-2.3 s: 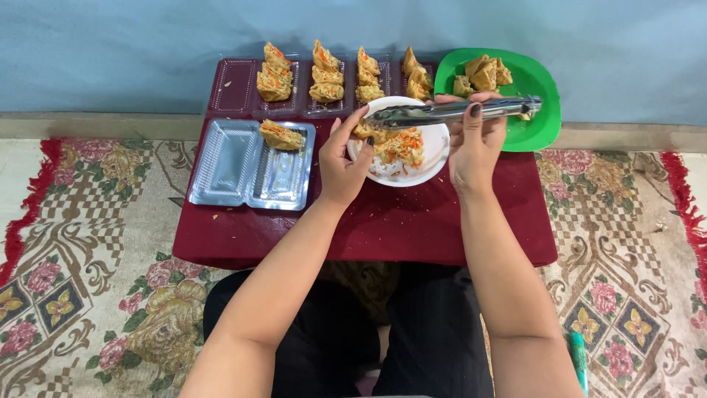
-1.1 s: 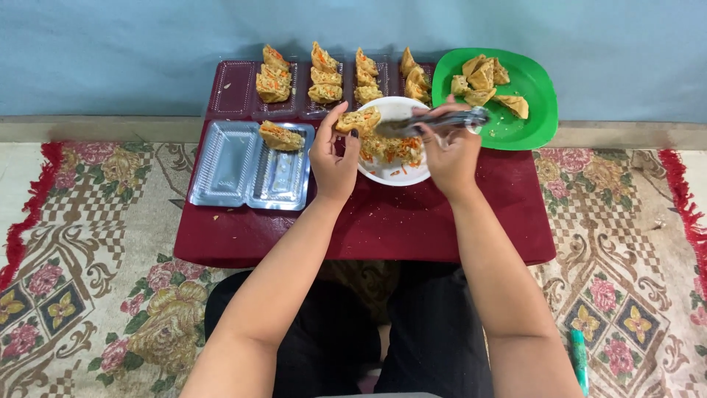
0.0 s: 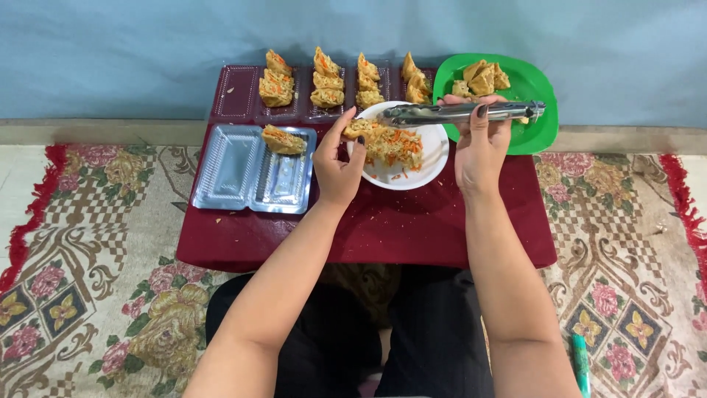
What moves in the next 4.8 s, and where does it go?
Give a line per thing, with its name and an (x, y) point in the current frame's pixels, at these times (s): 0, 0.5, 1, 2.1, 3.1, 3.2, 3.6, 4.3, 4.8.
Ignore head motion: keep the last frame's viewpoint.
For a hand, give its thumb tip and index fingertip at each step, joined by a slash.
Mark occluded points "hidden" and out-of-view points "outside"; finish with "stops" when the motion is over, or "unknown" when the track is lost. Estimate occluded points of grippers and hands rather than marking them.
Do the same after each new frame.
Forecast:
metal tongs: (461, 113) (468, 110) (432, 131) (443, 126) (466, 116) (459, 119) (452, 120) (451, 120) (434, 130)
stuffed fried tofu triangle: (363, 130) (365, 129) (363, 127) (360, 125) (373, 133) (373, 135) (375, 139) (376, 139) (365, 126)
left hand: (358, 142)/(352, 108) (358, 142)/(353, 111) (356, 141)/(351, 110) (354, 138)/(347, 109) (365, 147)/(364, 115) (367, 147)/(366, 114) (371, 146)/(369, 113) (373, 145)/(370, 114) (359, 138)/(351, 111)
right hand: (486, 106)/(484, 102) (493, 108)/(495, 103) (419, 129)/(433, 126) (432, 121)/(446, 122) (496, 112)/(494, 108) (489, 112)/(487, 108) (476, 114)/(477, 107) (474, 113)/(475, 109) (425, 126)/(440, 122)

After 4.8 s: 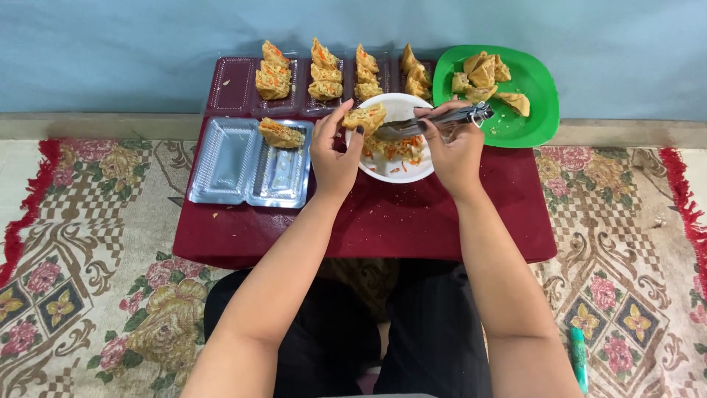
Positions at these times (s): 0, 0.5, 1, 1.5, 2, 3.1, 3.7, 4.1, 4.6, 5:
metal tongs: (434, 122) (435, 122) (449, 116) (427, 129) (433, 132) (435, 130) (434, 129) (440, 130) (431, 132) (431, 131)
right hand: (425, 117)/(440, 113) (419, 120)/(436, 117) (435, 114)/(453, 110) (407, 132)/(428, 127) (412, 136)/(432, 128) (420, 127)/(438, 125) (420, 126)/(437, 122) (423, 128)/(442, 125) (416, 128)/(433, 126) (415, 129)/(432, 126)

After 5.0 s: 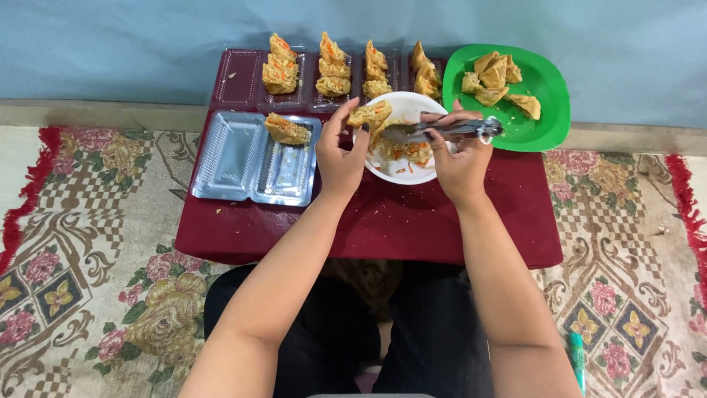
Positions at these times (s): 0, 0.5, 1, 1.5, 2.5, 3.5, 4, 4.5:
metal tongs: (441, 130) (446, 126) (452, 126) (440, 128) (487, 111) (475, 115) (474, 116) (496, 114)
right hand: (425, 127)/(442, 125) (433, 123)/(449, 121) (445, 121)/(460, 118) (427, 125)/(443, 122) (516, 109)/(514, 103) (506, 111)/(504, 104) (507, 111)/(504, 104) (525, 114)/(526, 108)

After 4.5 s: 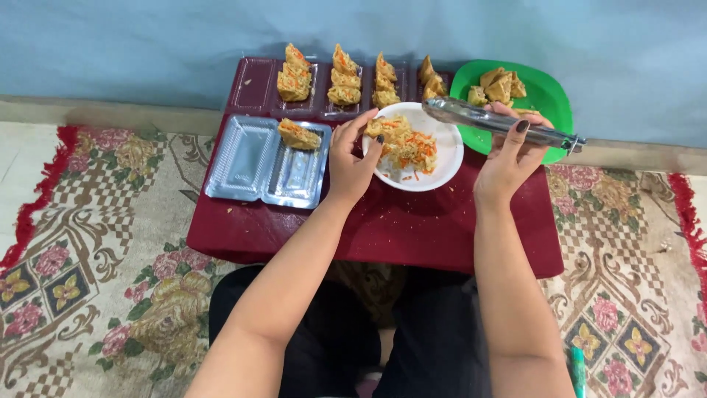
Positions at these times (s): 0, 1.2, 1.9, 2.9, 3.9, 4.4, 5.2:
metal tongs: (502, 125) (482, 131) (420, 120) (448, 149) (460, 150) (452, 151) (459, 149)
left hand: (377, 146)/(376, 114) (375, 139)/(372, 106) (367, 136)/(364, 104) (374, 140)/(372, 109) (373, 140)/(371, 109) stops
right hand: (529, 126)/(531, 121) (496, 127)/(502, 120) (406, 132)/(414, 105) (429, 152)/(457, 137) (437, 150)/(464, 144) (429, 153)/(456, 146) (434, 149)/(460, 145)

